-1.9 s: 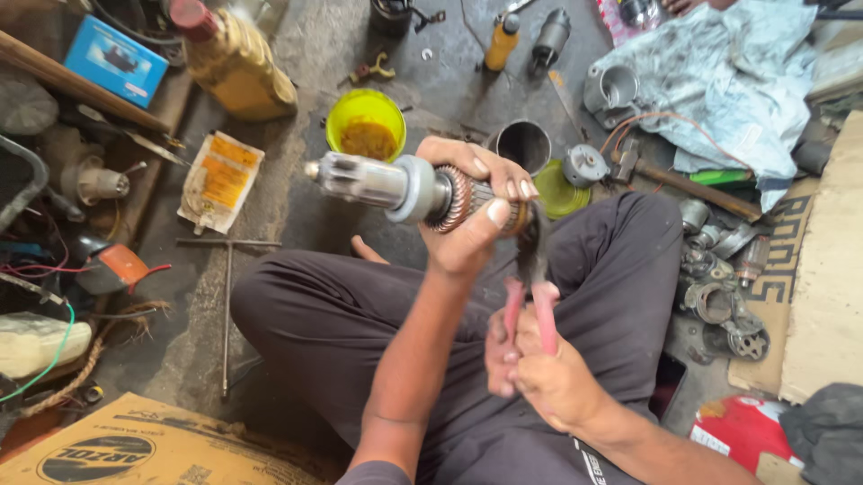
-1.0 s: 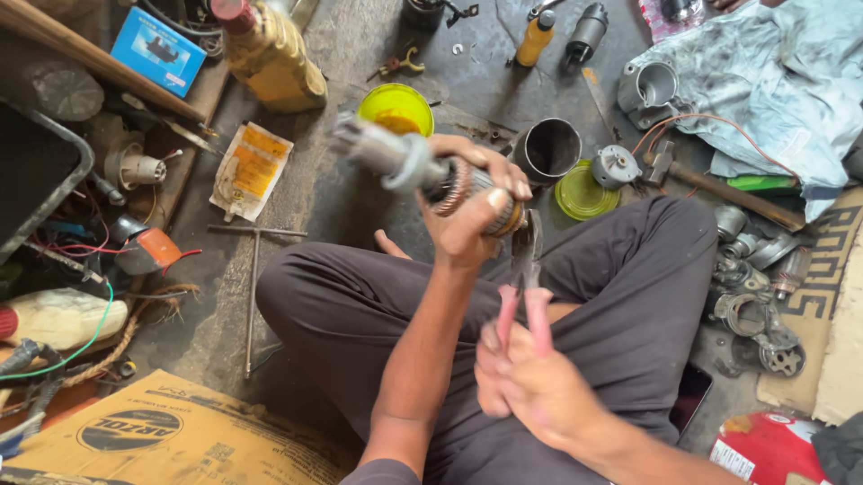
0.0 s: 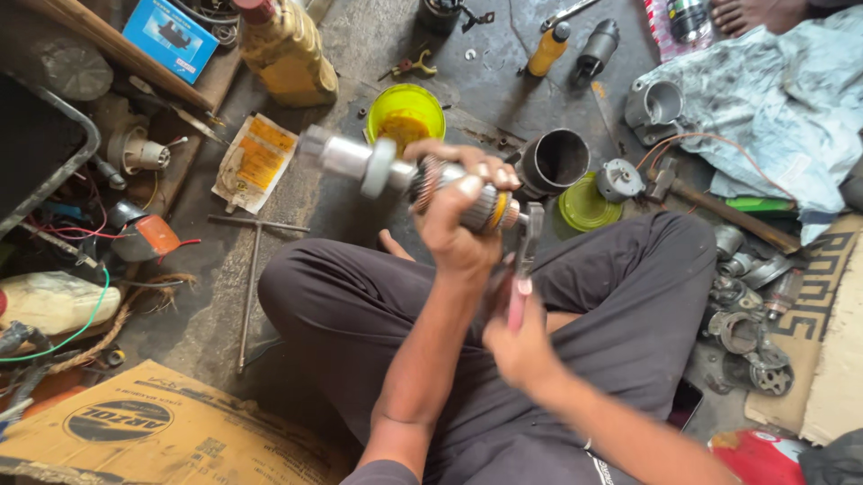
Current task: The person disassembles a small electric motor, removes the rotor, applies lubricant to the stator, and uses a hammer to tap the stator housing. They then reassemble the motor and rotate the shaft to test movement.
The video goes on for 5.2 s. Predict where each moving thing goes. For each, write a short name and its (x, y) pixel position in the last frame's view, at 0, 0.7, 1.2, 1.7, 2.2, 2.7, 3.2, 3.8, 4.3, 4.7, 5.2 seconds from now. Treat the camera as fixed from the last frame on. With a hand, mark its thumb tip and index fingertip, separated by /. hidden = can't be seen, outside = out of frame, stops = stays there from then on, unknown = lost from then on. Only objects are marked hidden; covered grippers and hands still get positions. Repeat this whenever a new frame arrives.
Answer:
motor rotor with pinion gear: (429, 185) (493, 212) (471, 191) (455, 198) (482, 205) (486, 206) (492, 213) (518, 221) (512, 202) (507, 214) (489, 184)
pink-handled pliers: (522, 276) (615, 223) (519, 332) (621, 280) (572, 273) (572, 275) (587, 266) (639, 225) (561, 289) (616, 236) (540, 299)
left hand: (468, 184)/(447, 150) (501, 193)/(503, 185) (493, 195)/(490, 165) (445, 169)/(453, 173) (476, 173)/(487, 179) (475, 174)/(487, 179) (480, 180)/(489, 185) (525, 191)/(524, 196) (562, 208)/(536, 173) (523, 191)/(520, 186) (536, 209)/(519, 169)
right hand: (496, 313)/(508, 265) (622, 182)/(646, 173) (512, 410)/(506, 384) (599, 327)/(599, 296) (569, 299)/(571, 266) (568, 295)/(569, 269) (581, 277)/(619, 259) (644, 182)/(675, 175) (551, 384)/(537, 347) (611, 207)/(640, 196) (509, 371)/(495, 320)

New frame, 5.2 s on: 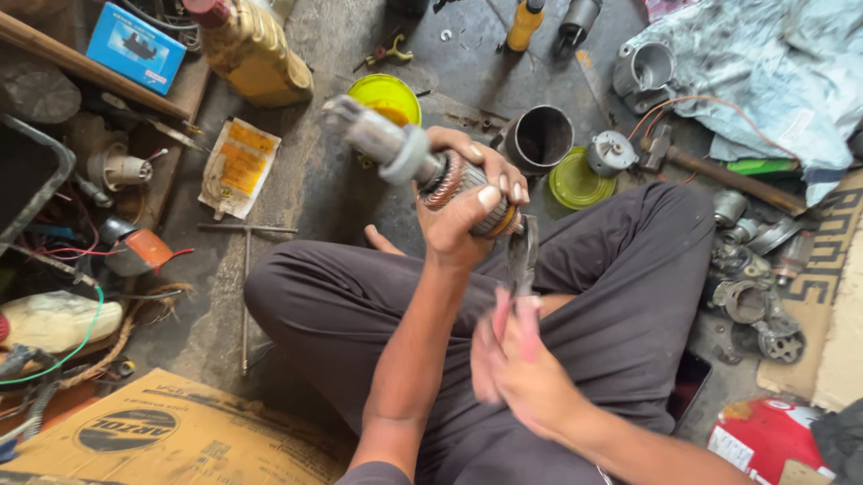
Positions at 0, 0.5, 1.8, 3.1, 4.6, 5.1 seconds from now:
motor rotor with pinion gear: (438, 175) (442, 202) (425, 231) (437, 253) (472, 209) (460, 197)
pink-handled pliers: (519, 286) (563, 248) (552, 295) (542, 288) (580, 257) (567, 265)
left hand: (488, 197)/(468, 156) (453, 177)/(449, 167) (471, 218)/(439, 190) (492, 236)/(448, 207) (504, 194)/(484, 169) (506, 192)/(473, 167)
right hand: (491, 362)/(477, 311) (539, 252)/(565, 222) (549, 383)/(533, 322) (532, 352)/(534, 320) (542, 268)/(554, 247) (515, 308)/(506, 279)

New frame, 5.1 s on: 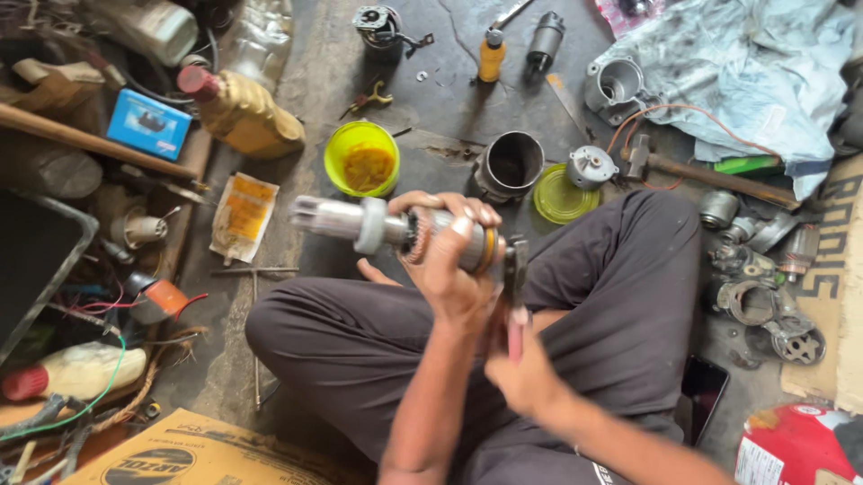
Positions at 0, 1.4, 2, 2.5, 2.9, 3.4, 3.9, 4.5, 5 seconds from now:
motor rotor with pinion gear: (418, 234) (480, 248) hidden hidden hidden hidden hidden hidden hidden
pink-handled pliers: (516, 299) (563, 132) stops
round silver motor end cap: (591, 167) (589, 169) (481, 242) (470, 247) (458, 248) (464, 243) (456, 239) (446, 228) (451, 227)
small amber oil bottle: (491, 55) (491, 55) (491, 55) (491, 55) (491, 55) (491, 55) (493, 74) (479, 204) (479, 201)
left hand: (460, 226)/(430, 204) (456, 226)/(488, 241) (447, 227)/(487, 225) (441, 235)/(479, 231) (478, 267)/(424, 240) (491, 258)/(434, 223) (489, 253)/(432, 217) (480, 242)/(418, 209) (483, 242)/(424, 208)
right hand: (499, 331)/(490, 302) (574, 189)/(609, 157) (462, 273)/(478, 206) (456, 278)/(465, 213) (445, 276)/(462, 210) (509, 101)/(522, 72) (502, 97)/(500, 66) (498, 190)/(477, 182) (501, 184)/(480, 181)

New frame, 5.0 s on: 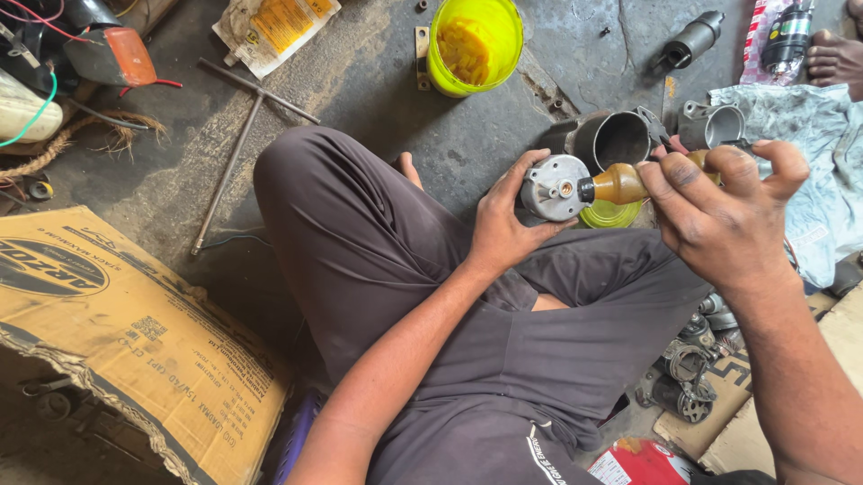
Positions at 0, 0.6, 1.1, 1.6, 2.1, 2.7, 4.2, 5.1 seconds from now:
round silver motor end cap: (558, 187) (559, 186) (559, 186) (558, 187) (555, 188) (552, 203) (539, 210) (548, 215)
small amber oil bottle: (628, 183) (630, 180) (629, 181) (636, 181) (615, 185) (639, 74) (614, 101) (614, 101)
left hand: (572, 220)/(541, 150) (573, 218)/(543, 147) (574, 219)/(543, 149) (572, 220)/(542, 150) (571, 220)/(539, 150) (569, 234)/(542, 167) (560, 244)/(532, 175) (542, 212)/(540, 185)
right hand: (665, 181)/(650, 165) (674, 178)/(656, 154) (673, 174)/(650, 155) (679, 181)/(654, 154) (642, 193)/(636, 166) (629, 88)/(658, 69) (791, 245)/(823, 234) (526, 230)/(583, 177)

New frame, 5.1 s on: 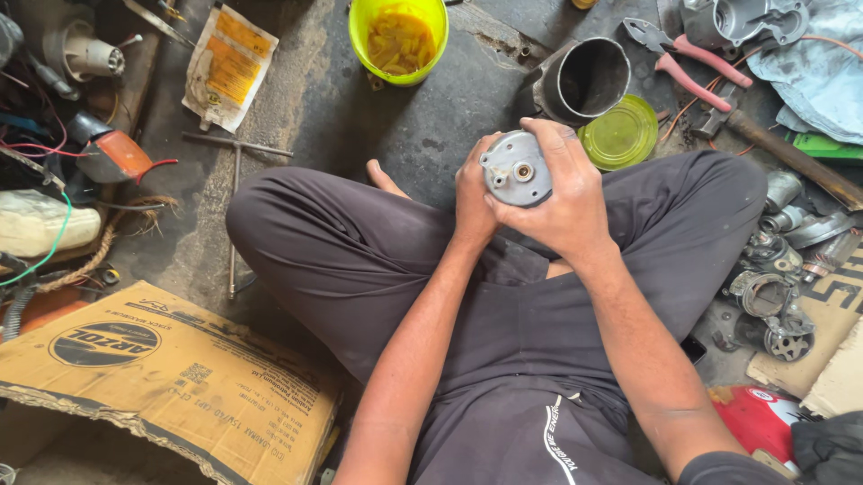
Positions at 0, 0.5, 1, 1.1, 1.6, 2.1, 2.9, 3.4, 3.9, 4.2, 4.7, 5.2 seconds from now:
round silver motor end cap: (518, 170) (519, 168) (524, 171) (531, 177) (552, 176) (526, 168) stops
wooden-handled hammer: (771, 143) (771, 143) (771, 143) (771, 143) (771, 143) (771, 143) (776, 121) (760, 184) (592, 179) (592, 183) stops
left hand: (519, 165)/(509, 137) (521, 166)/(509, 138) (528, 167)/(513, 138) (534, 174)/(524, 145) (556, 182)/(546, 141) (558, 195)/(507, 131) (567, 201)/(518, 124) stops
right hand: (493, 196)/(528, 122) (496, 194)/(529, 120) (500, 207)/(526, 124) (512, 212)/(533, 128) (533, 212)/(559, 131) (535, 212)/(577, 118) (759, 138)/(778, 119) (762, 212)/(758, 220) (589, 186)/(601, 165) (594, 189)/(602, 166) (589, 192)/(598, 169) (590, 195)/(599, 174)

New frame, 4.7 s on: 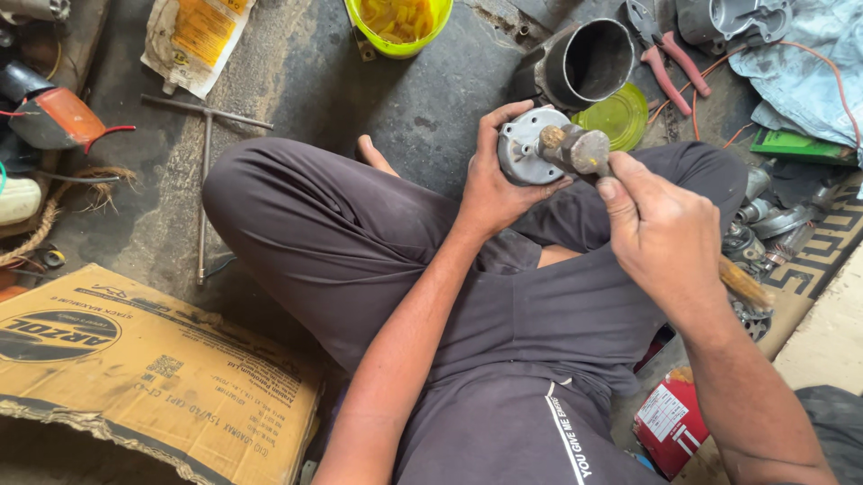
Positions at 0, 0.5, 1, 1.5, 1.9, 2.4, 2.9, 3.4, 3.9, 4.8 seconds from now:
wooden-handled hammer: (607, 167) (603, 173) (603, 174) (629, 169) (629, 171) (618, 165) (593, 173) (599, 170) (597, 183) (606, 183)
right hand: (603, 178)/(612, 155) (604, 182)/(612, 160) (606, 181)/(617, 159) (615, 180)/(624, 157) (615, 179)/(626, 157) (611, 176)/(621, 157) (598, 183)/(607, 159) (599, 179)/(610, 157) (590, 192)/(601, 160) (589, 207)/(604, 170)

